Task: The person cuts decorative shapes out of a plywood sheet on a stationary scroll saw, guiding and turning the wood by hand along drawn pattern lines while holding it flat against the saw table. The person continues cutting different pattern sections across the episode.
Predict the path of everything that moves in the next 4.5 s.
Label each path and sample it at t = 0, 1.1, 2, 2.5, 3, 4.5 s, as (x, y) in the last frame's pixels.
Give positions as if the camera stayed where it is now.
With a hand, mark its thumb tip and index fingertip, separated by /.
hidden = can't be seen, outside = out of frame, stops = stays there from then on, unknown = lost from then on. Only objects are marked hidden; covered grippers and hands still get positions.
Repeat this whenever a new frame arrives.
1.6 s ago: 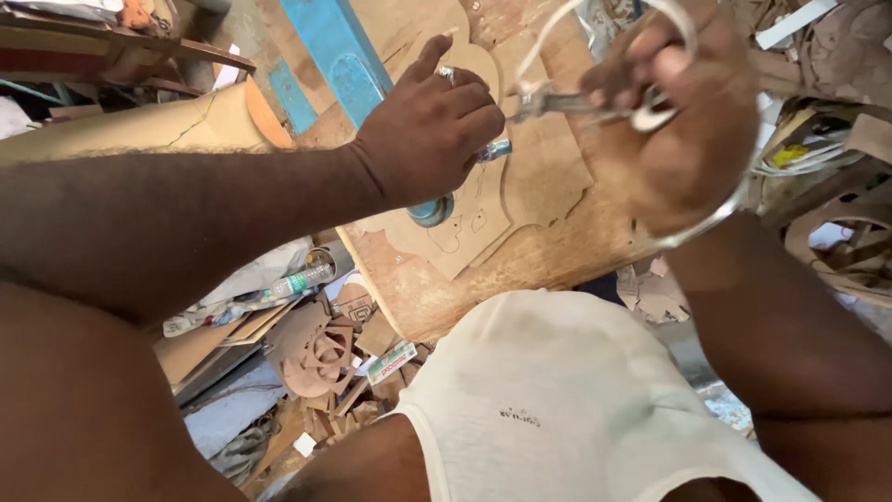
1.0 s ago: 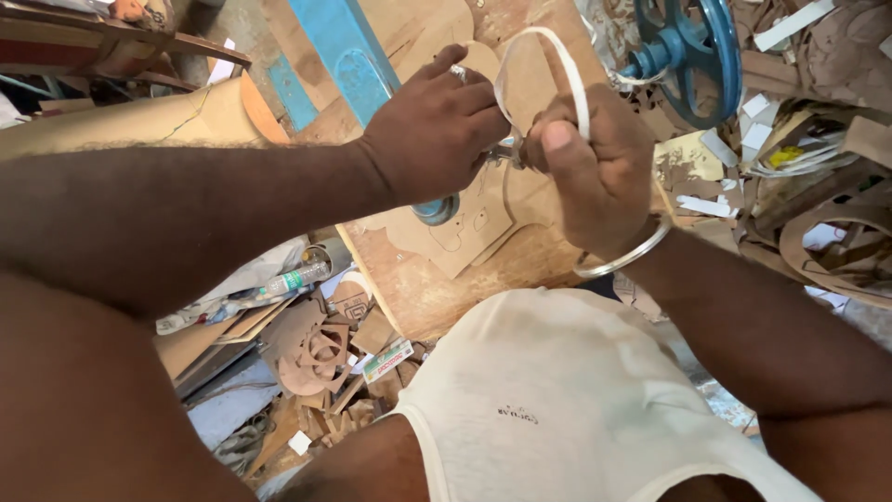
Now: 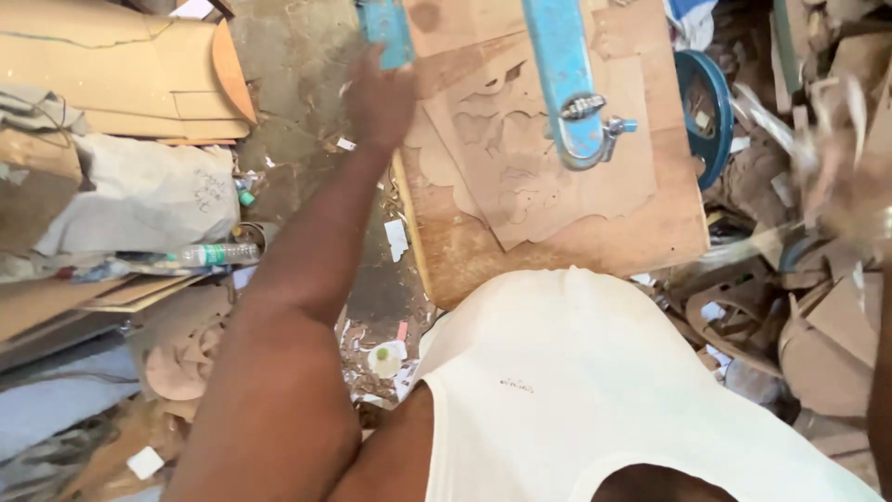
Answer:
plywood sheet with drawn patterns: (530, 146) (530, 146) (522, 145) (521, 136) (507, 124) (503, 135)
left hand: (413, 68)/(384, 43) (442, 71)/(399, 33) (500, 169)/(486, 127) (514, 140)/(498, 93) (509, 136)/(489, 91) (504, 132)/(496, 80)
right hand: (859, 278)/(877, 261) (794, 336)/(798, 298) (646, 101)/(644, 65) (565, 94)/(545, 64) (589, 5)/(541, 37) (552, 97)/(538, 60)

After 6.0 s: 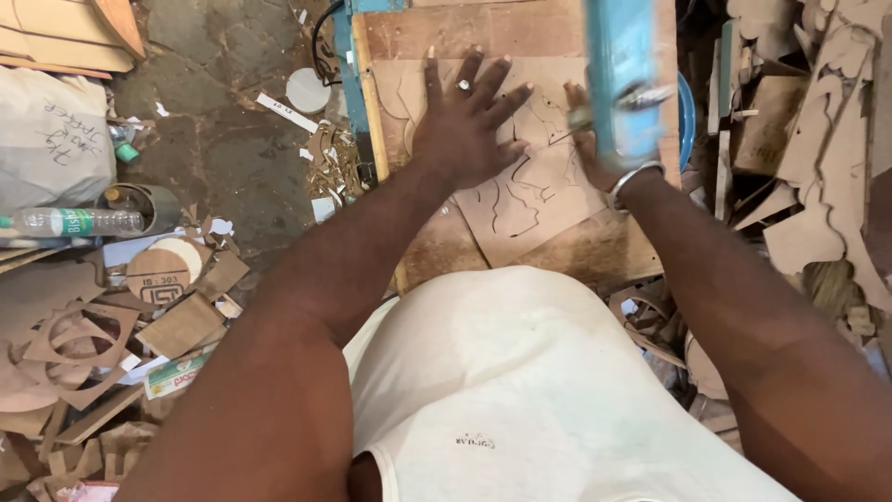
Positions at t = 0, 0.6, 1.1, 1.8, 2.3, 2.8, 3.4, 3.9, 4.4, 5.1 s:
plywood sheet with drawn patterns: (523, 151) (521, 145) (520, 146) (519, 144) (523, 142) (521, 138) (540, 139) (556, 140) (547, 136) (541, 140)
left hand: (526, 149)/(529, 83) (526, 144)/(524, 79) (527, 141)/(521, 77) (527, 146)/(526, 82) (536, 172)/(519, 99) (534, 173)/(529, 102) (531, 132)/(546, 66) (547, 104)/(562, 55) stops
right hand: (578, 125)/(569, 84) (576, 117)/(582, 71) (574, 116)/(572, 72) (572, 120)/(568, 78) (580, 118)/(583, 70) (584, 129)/(580, 86) (587, 195)/(613, 149) (577, 178)/(584, 157) (565, 157)/(581, 129) (568, 154)/(585, 108)

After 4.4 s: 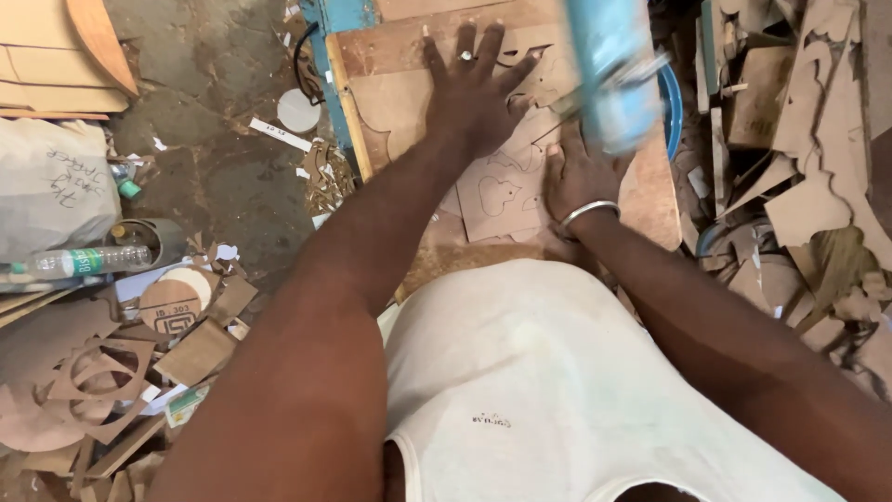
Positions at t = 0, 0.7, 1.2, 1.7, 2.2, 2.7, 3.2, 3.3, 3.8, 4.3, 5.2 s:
plywood sheet with drawn patterns: (530, 132) (524, 137) (522, 133) (522, 134) (520, 133) (519, 133) (516, 133) (515, 133) (514, 133) (510, 131) (505, 124)
left hand: (526, 101)/(532, 54) (526, 99)/(529, 54) (524, 97)/(522, 51) (516, 95)/(518, 46) (517, 90)/(516, 44) (516, 86)/(513, 42) (512, 84)/(508, 38) (511, 82)/(506, 37) (506, 81)/(494, 36) (503, 76)/(489, 35) (520, 107)/(522, 62)
right hand: (550, 150)/(562, 123) (552, 148)/(563, 102) (548, 143)/(555, 97) (546, 141)/(552, 118) (548, 133)/(552, 90) (549, 129)/(548, 80) (544, 121)/(542, 80) (545, 122)/(541, 82) (551, 110)/(544, 71) (553, 101)/(567, 45) (553, 105)/(551, 77)

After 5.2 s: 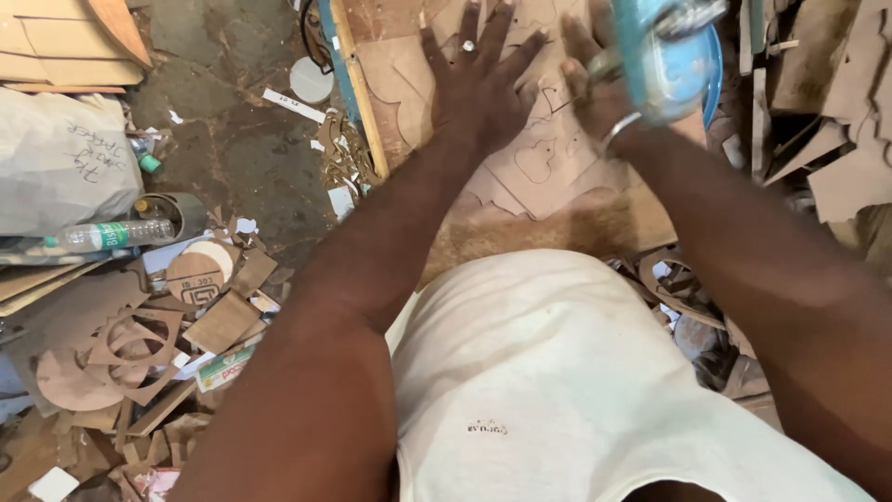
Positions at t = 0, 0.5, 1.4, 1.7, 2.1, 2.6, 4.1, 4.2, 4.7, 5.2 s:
plywood sheet with drawn patterns: (519, 103) (517, 103) (514, 97) (514, 102) (503, 122) (496, 140) (492, 136) stops
left hand: (535, 85)/(538, 32) (530, 82)/(532, 28) (506, 109)/(499, 59) (507, 126)/(494, 70) (507, 150)/(481, 95) (508, 164)/(520, 77) (517, 170)/(493, 73) (518, 173)/(492, 76) (520, 177)/(489, 82) (524, 172)/(484, 83)
right hand: (573, 81)/(572, 48) (570, 102)/(584, 69) (578, 79)/(575, 30) (585, 78)/(588, 20) (589, 70)/(582, 21) (594, 29)/outside (599, 53)/(553, 21) (583, 60)/(547, 47) (546, 73)/(528, 43) (631, 3)/outside

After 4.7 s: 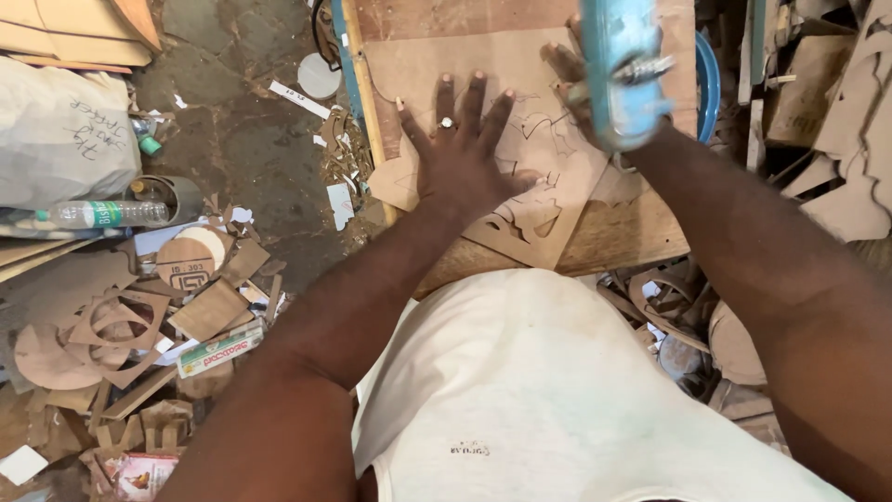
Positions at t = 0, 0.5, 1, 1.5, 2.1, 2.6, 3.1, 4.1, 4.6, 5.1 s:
plywood sheet with drawn patterns: (505, 148) (501, 145) (499, 144) (500, 136) (503, 124) (505, 118) stops
left hand: (532, 187)/(508, 91) (537, 182)/(503, 92) (536, 176)/(501, 91) (535, 175)/(506, 82) (531, 163)/(519, 66) (532, 153)/(523, 54) (530, 152)/(526, 51) (531, 150)/(528, 46) stops
right hand: (564, 85)/(549, 54) (657, 23)/(591, 11) (653, 16)/(575, 13) (640, 26)/(588, 4) (630, 43)/(598, 7) (597, 59)/(587, 11) (587, 66)/(589, 13) (588, 65)/(594, 16) (611, 90)/(618, 45) (590, 63)/(596, 16)

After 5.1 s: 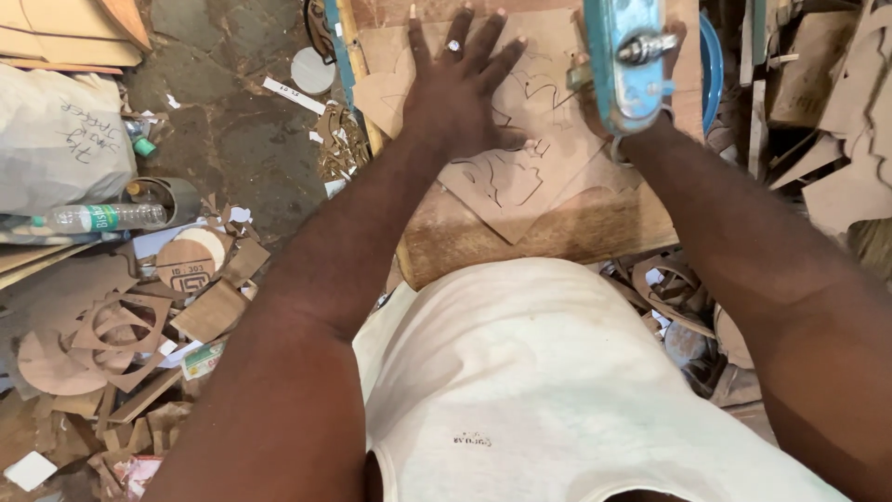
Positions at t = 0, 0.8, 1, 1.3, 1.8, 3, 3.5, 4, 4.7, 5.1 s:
plywood sheet with drawn patterns: (495, 110) (493, 108) (494, 110) (492, 109) (489, 118) (480, 133) (480, 133) (480, 133) (486, 131) (488, 131)
left hand: (524, 146)/(520, 38) (523, 143)/(520, 34) (522, 143)/(519, 33) (520, 139)/(515, 33) (523, 144)/(505, 39) (526, 156)/(479, 68) stops
right hand: (583, 58)/(588, 9) (584, 66)/(584, 19) (584, 68)/(585, 19) (584, 69)/(586, 18) (583, 54)/(580, 2) (559, 51)/(556, 3) (538, 41)/outside (523, 39)/outside (536, 48)/outside (540, 62)/(536, 9)

